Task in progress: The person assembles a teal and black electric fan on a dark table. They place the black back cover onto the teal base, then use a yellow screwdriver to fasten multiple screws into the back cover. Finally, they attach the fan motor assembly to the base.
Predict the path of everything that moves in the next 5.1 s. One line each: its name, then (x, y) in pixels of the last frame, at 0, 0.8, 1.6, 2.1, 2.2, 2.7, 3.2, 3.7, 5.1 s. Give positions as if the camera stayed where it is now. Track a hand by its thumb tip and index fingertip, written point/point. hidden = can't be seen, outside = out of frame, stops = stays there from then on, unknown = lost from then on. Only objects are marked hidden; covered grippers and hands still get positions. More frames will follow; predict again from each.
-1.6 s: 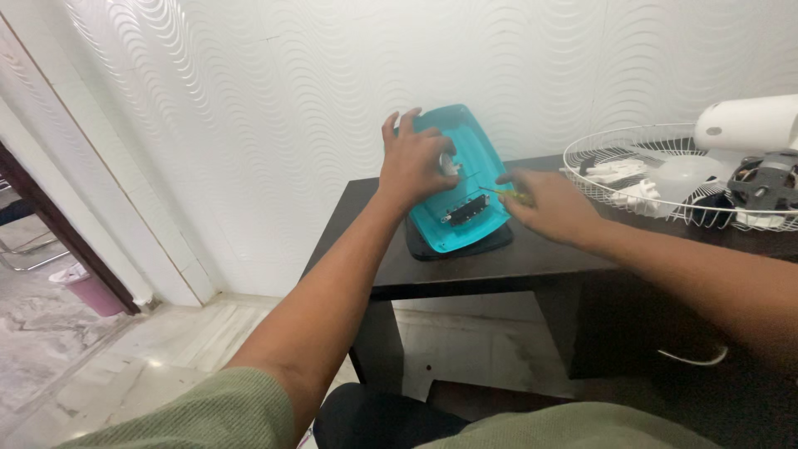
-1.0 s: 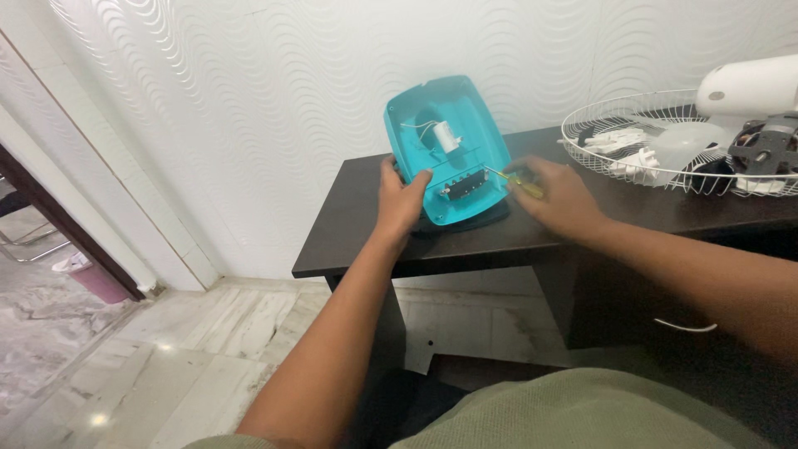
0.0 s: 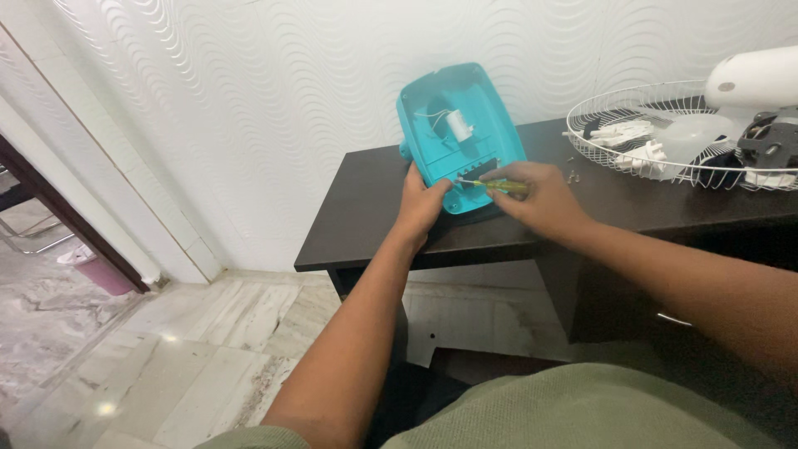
yellow screwdriver: (496, 185) (492, 195) (482, 181) (482, 181) (480, 181) (481, 177) (520, 163) (526, 158) (525, 157)
left hand: (448, 180)/(441, 156) (448, 180)/(440, 153) (447, 180)/(438, 154) (448, 181)/(437, 154) (447, 181)/(435, 153) (446, 183)/(435, 153) (434, 183)/(434, 159) (436, 181)/(438, 167) (433, 184)/(442, 173)
right hand: (492, 195)/(484, 182) (485, 206)/(479, 187) (483, 188)/(473, 178) (484, 190)/(469, 180) (482, 193)/(469, 182) (477, 186)/(473, 174) (510, 172)/(509, 159) (519, 166)/(518, 158) (516, 160)/(521, 158)

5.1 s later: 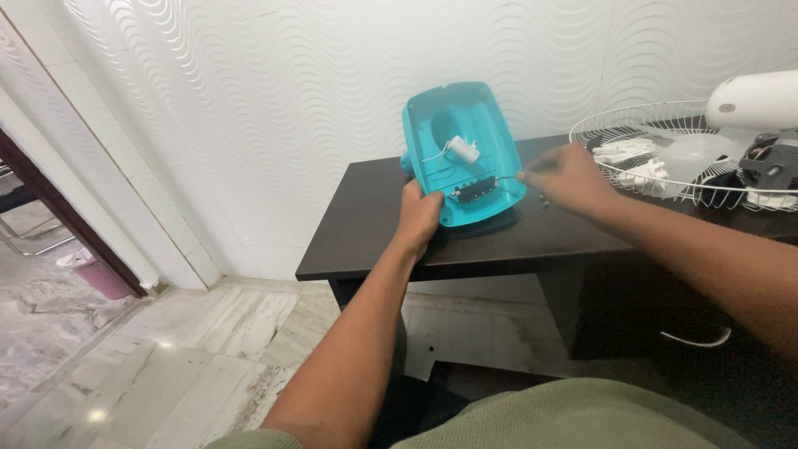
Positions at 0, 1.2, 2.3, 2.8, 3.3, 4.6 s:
teal fan base: (463, 153) (460, 152) (398, 137) (432, 143) (446, 153) (439, 148)
yellow screwdriver: (530, 173) (530, 172) (537, 188) (536, 187) (536, 186) (605, 192)
left hand: (439, 196)/(448, 186) (445, 196)/(451, 190) (391, 184)/(392, 179) (410, 187)/(412, 182) (424, 192)/(422, 171) (418, 195)/(407, 168)
right hand: (521, 176)/(526, 175) (518, 179)/(525, 176) (523, 234)/(529, 221) (525, 233)/(525, 215) (525, 235)/(522, 212) (611, 216)/(620, 209)

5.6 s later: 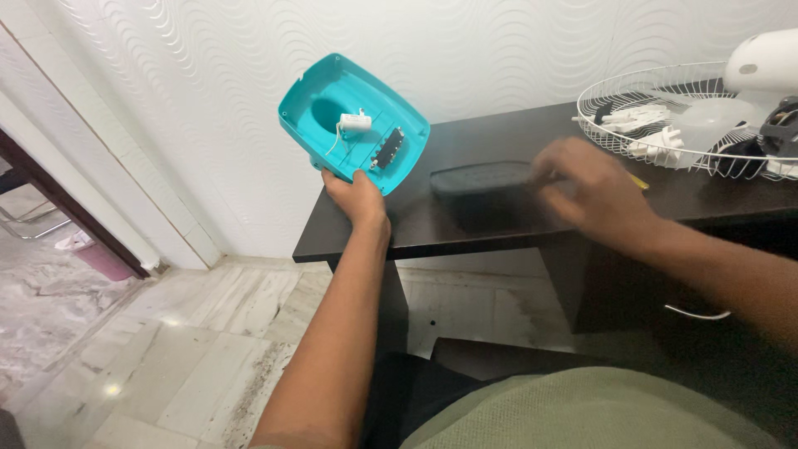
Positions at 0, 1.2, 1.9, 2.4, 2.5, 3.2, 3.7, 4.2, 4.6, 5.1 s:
teal fan base: (354, 123) (445, 139) (463, 129) (458, 126) stops
black back cover: (489, 182) (488, 101) (470, 112) (517, 89) (512, 91) (466, 106) (461, 115) stops
left hand: (359, 175)/(332, 157) (429, 149)/(414, 140) (427, 154)/(419, 147) (448, 165)/(448, 141) (458, 178)/(457, 150) (407, 148)/(407, 147) (413, 154)/(404, 140) (417, 154)/(400, 144) (426, 163)/(400, 140) (421, 165)/(396, 129)
right hand: (541, 191)/(540, 180) (497, 153)/(498, 144) (515, 133)/(505, 137) (572, 88)/(552, 91) (570, 91)/(550, 95) (525, 124)/(514, 128) (524, 141)/(526, 133) (526, 146)/(527, 142) (525, 147)/(526, 139) (524, 156)/(523, 138)

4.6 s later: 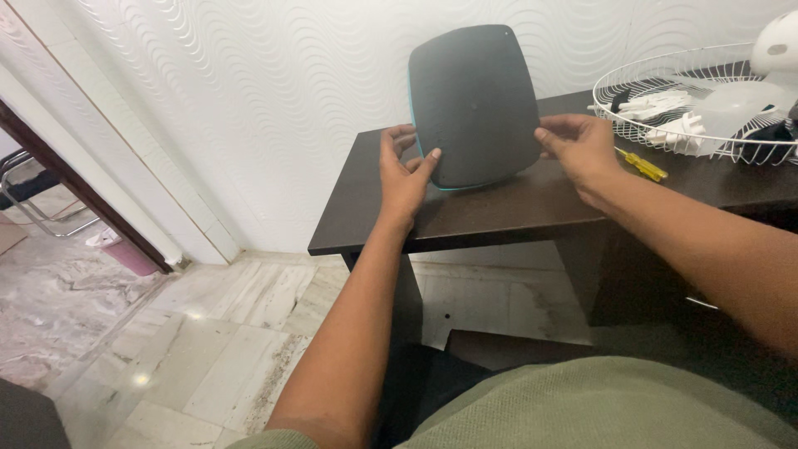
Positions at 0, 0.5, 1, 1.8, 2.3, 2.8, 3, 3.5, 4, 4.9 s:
black back cover: (475, 106) (470, 106) (472, 106) (468, 116) (464, 119) (462, 124) (460, 123) (470, 123) (474, 123) (499, 95)
left hand: (437, 151)/(410, 128) (431, 153)/(406, 117) (444, 160)/(404, 109) (450, 148)/(413, 120) (436, 119)/(383, 73) (437, 92)/(412, 55) (432, 86)/(403, 65) (440, 83)/(416, 71) (438, 85)/(415, 66) (428, 134)/(410, 124)
right hand: (538, 132)/(540, 123) (538, 142)/(537, 123) (536, 147)/(535, 122) (532, 141)/(534, 123) (530, 140)/(530, 126) (526, 145)/(526, 123) (522, 147)/(522, 118) (535, 135)/(533, 123) (543, 133)/(540, 123) (567, 117)/(555, 110)

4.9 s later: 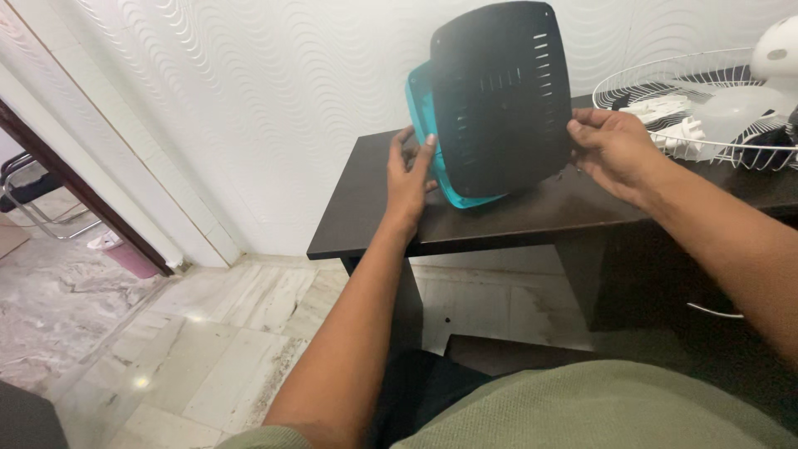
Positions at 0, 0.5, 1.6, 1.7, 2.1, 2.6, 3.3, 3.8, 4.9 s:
teal fan base: (469, 131) (473, 131) (471, 123) (470, 123) (471, 122) (472, 120) (479, 83) (468, 111) hidden
black back cover: (501, 101) (490, 106) (475, 120) (473, 120) (476, 123) (476, 121) (483, 122) (469, 116) (462, 102)
left hand: (431, 140)/(413, 129) (428, 142)/(425, 134) (450, 154)/(421, 128) (447, 154)/(422, 127) (443, 150)/(421, 131) (430, 88)/(419, 95) (432, 104)/(428, 83) (420, 93)/(419, 81) (447, 147)/(433, 132)
right hand: (570, 123)/(557, 116) (556, 115)/(550, 111) (538, 134)/(540, 127) (537, 135)/(539, 125) (530, 131)/(524, 127) (529, 135)/(535, 110) (524, 76)/(517, 41) (522, 160)/(543, 115) (514, 157)/(526, 114)

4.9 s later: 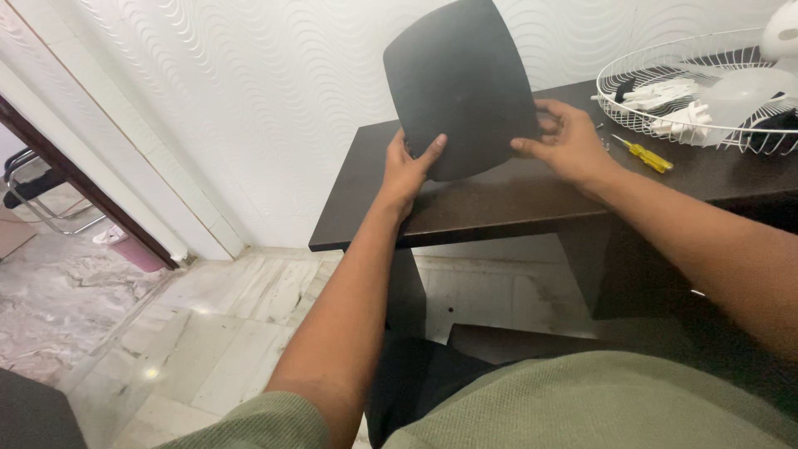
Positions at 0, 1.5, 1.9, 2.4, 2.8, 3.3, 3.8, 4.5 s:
black back cover: (461, 90) (466, 100) (469, 102) (467, 101) (469, 102) (469, 102) (471, 98) (463, 107)
small metal screw: hidden hidden hidden hidden hidden (552, 165) (517, 157) (466, 175)
left hand: (446, 136)/(431, 120) (472, 168)/(432, 120) (471, 170)/(429, 122) (471, 171)/(424, 120) (472, 170)/(429, 123) (472, 171)/(429, 121) (450, 137)/(435, 120) (461, 162)/(428, 133)
right hand: (514, 145)/(527, 101) (590, 87)/(588, 73) (578, 165)/(569, 149) (558, 170)/(560, 160) (558, 168)/(554, 158) (561, 169)/(552, 161) (524, 164)/(518, 152) (471, 181)/(470, 172)

